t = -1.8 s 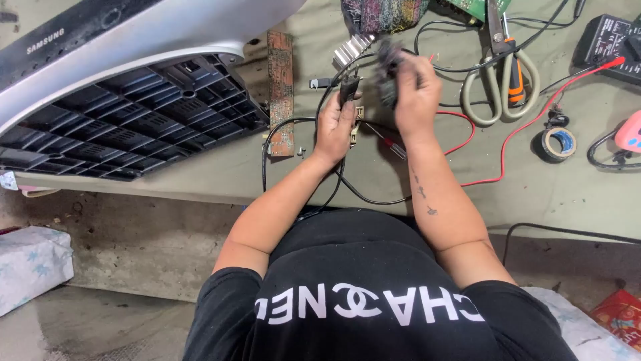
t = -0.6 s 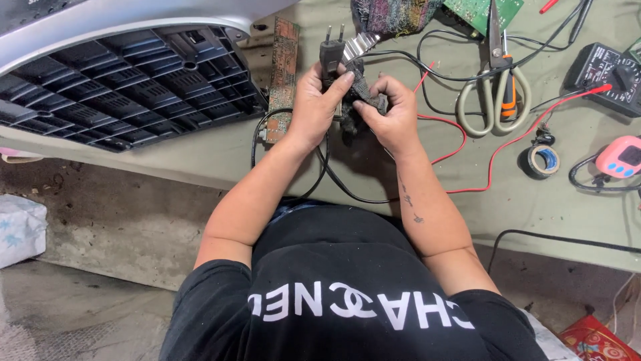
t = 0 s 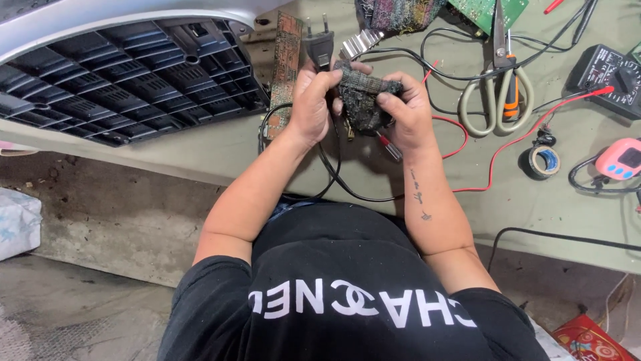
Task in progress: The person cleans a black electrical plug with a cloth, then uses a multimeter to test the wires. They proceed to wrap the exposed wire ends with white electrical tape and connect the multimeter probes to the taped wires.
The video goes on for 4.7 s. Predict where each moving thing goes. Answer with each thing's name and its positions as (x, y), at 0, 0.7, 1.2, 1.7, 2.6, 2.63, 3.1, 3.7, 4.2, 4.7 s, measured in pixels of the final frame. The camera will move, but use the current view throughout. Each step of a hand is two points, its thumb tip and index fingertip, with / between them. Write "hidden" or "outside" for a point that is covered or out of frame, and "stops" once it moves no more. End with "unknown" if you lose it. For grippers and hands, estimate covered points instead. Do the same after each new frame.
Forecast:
black power cord with two-pin plug: (319, 47) (316, 44) (325, 53) (348, 57) (366, 63) (367, 61) (370, 81) (364, 83) (363, 83) (357, 79)
dark frayed cloth rag: (363, 96) (387, 77) (404, 70) (389, 72) (387, 80) (388, 78) (381, 67) (371, 74) (368, 74) (360, 73)
left hand: (341, 71)/(350, 64) (332, 59)/(339, 61) (313, 58)/(346, 64) (357, 75)/(360, 62) (365, 80)/(363, 73) (365, 80)/(362, 72) (371, 100)/(369, 85) (362, 102)/(365, 86) (362, 98)/(364, 80) (352, 89)/(365, 75)
right hand: (381, 96)/(384, 90) (427, 67)/(428, 63) (441, 63)/(440, 62) (410, 72)/(414, 66) (404, 84)/(401, 75) (406, 86)/(398, 74) (376, 87)/(376, 82) (370, 79)/(371, 75) (366, 83)/(370, 78) (366, 81)/(361, 69)

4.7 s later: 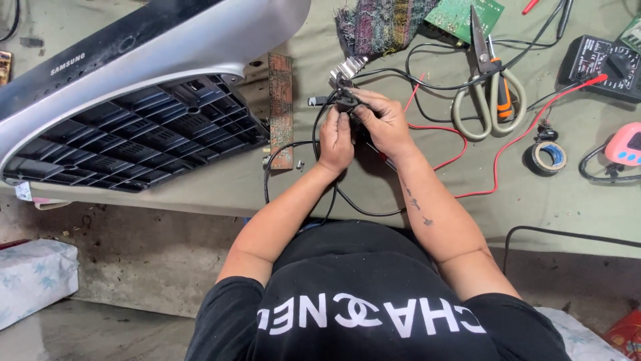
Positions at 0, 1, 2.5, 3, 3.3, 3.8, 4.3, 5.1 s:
black power cord with two-pin plug: (346, 104) (352, 110) (357, 117) (357, 114) (352, 107) (362, 112) (366, 117) (353, 114)
dark frayed cloth rag: (347, 99) (350, 105) (356, 114) (354, 113) (355, 103) (369, 109) (372, 119) (356, 123)
left hand: (341, 114)/(352, 100) (343, 113)/(359, 124) (356, 126)/(365, 131) (352, 129)/(359, 131) (353, 126)/(361, 121) (362, 130)/(360, 132) (354, 133)/(356, 134) (345, 132)/(353, 114)
right hand: (352, 106)/(347, 95) (348, 113)/(344, 100) (347, 114)/(355, 114) (342, 114)/(352, 109) (355, 109)/(360, 86) (374, 110)/(366, 99) (364, 131)/(369, 102) (350, 143)/(359, 112)

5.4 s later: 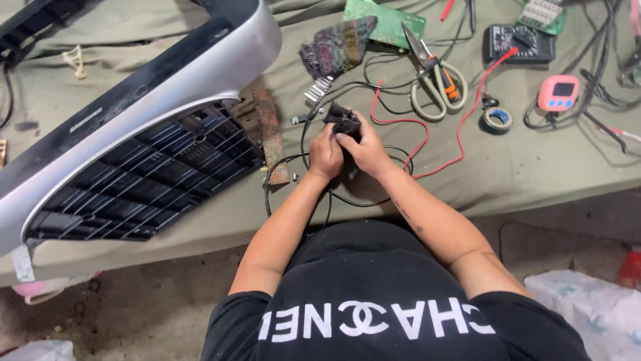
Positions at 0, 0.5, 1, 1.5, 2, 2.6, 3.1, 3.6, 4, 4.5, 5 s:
black power cord with two-pin plug: (340, 121) (336, 118) (335, 118) (333, 112) (337, 99) (339, 98) (334, 91) (309, 65) (322, 65) (343, 75) (344, 77)
dark frayed cloth rag: (344, 122) (343, 116) (342, 115) (340, 107) (339, 92) (342, 93) (336, 94) (358, 93) (345, 91) (341, 101) (339, 101)
left hand: (334, 136)/(340, 126) (332, 135)/(334, 135) (334, 132)/(336, 127) (332, 123)/(336, 126) (335, 114)/(342, 126) (336, 117)/(341, 119) (332, 116)/(335, 118) (317, 101)/(331, 103) (325, 102)/(338, 105) (343, 111)/(343, 123) (345, 115)/(340, 127)
right hand: (339, 133)/(341, 115) (334, 121)/(337, 119) (335, 118)/(336, 114) (338, 110)/(337, 109) (337, 86)/(332, 95) (340, 84)/(338, 94) (336, 88)/(334, 85) (374, 68)/(369, 71) (358, 71)/(337, 74) (351, 82)/(341, 97) (347, 80)/(339, 98)

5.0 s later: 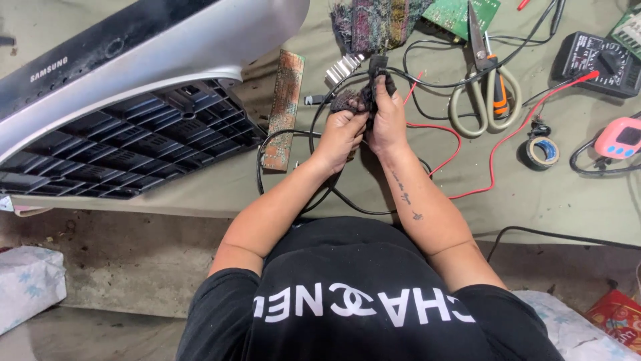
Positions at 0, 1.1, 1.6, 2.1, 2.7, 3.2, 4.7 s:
black power cord with two-pin plug: (378, 66) (372, 67) (371, 66) (370, 67) (366, 66) (376, 51) (386, 53)
dark frayed cloth rag: (365, 97) (357, 97) (359, 97) (358, 97) (357, 97) (366, 98) (393, 85)
left hand: (367, 112)/(358, 127) (363, 112)/(357, 122) (361, 107)/(355, 122) (359, 110)/(352, 122) (356, 111)/(352, 119) (362, 113)/(368, 121) (360, 115)/(364, 107)
right hand: (381, 74)/(365, 93) (369, 82)/(365, 93) (366, 78)/(359, 89) (363, 86)/(360, 89) (352, 90)/(355, 93) (372, 83)/(371, 86) (433, 69)/(410, 46)

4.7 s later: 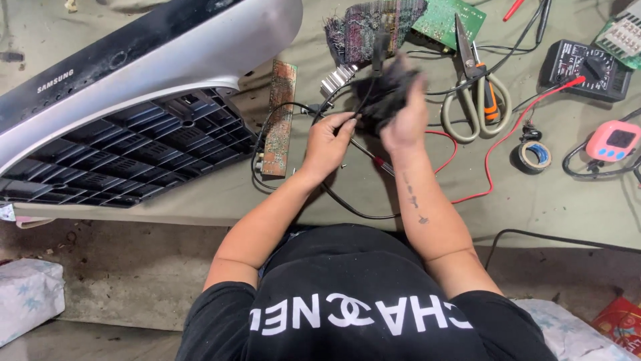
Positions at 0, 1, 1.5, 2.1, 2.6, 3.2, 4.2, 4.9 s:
black power cord with two-pin plug: (377, 62) (417, 68) (417, 74) (377, 143) (382, 149) (361, 146) (357, 147) (399, 87)
dark frayed cloth rag: (385, 92) (380, 104) (383, 107) (409, 105) (411, 108) (409, 106) (402, 120) (371, 134)
left hand: (354, 122)/(358, 114) (369, 129)/(372, 129) (365, 135)/(368, 131) (356, 161)/(363, 152) (342, 181)/(345, 174) (344, 163)/(346, 159) (349, 155)/(350, 150) (333, 157)/(335, 154)
right hand: (423, 76)/(400, 55) (400, 85)/(377, 97) (402, 87)/(378, 95) (443, 83)/(419, 83) (463, 82)/(436, 84) (438, 81)/(415, 80) (450, 87)/(433, 91) (377, 121)/(357, 130)

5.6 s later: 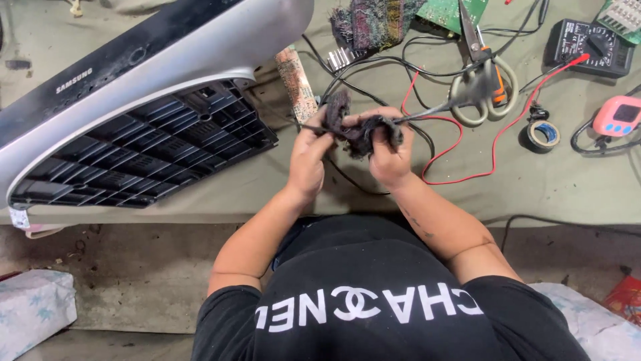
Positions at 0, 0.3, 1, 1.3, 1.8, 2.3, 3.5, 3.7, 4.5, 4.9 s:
black power cord with two-pin plug: (426, 113) (359, 131) (340, 89) (355, 80) (417, 68) (398, 83) (413, 128) (378, 144) (358, 155) (347, 179)
dark frayed cloth rag: (361, 128) (369, 174) (365, 128) (365, 139) (451, 107) (365, 96) (406, 125) (381, 134) (404, 109) (370, 135)
left hand: (328, 133)/(331, 109) (332, 123)/(346, 113) (355, 98)/(364, 80) (367, 93)/(377, 76) (416, 88)/(434, 72) (374, 126)/(388, 93) (381, 152)/(394, 141) (370, 160)/(378, 151) (330, 175)/(331, 172) (363, 185)/(352, 167)
right hand: (380, 124)/(363, 119) (371, 147)/(368, 152) (348, 135)/(361, 91) (360, 161)/(370, 113) (476, 96)/(492, 69) (395, 117)/(378, 108) (435, 124)/(419, 116) (395, 126)/(380, 125) (439, 86)/(421, 94) (387, 128)/(366, 135)

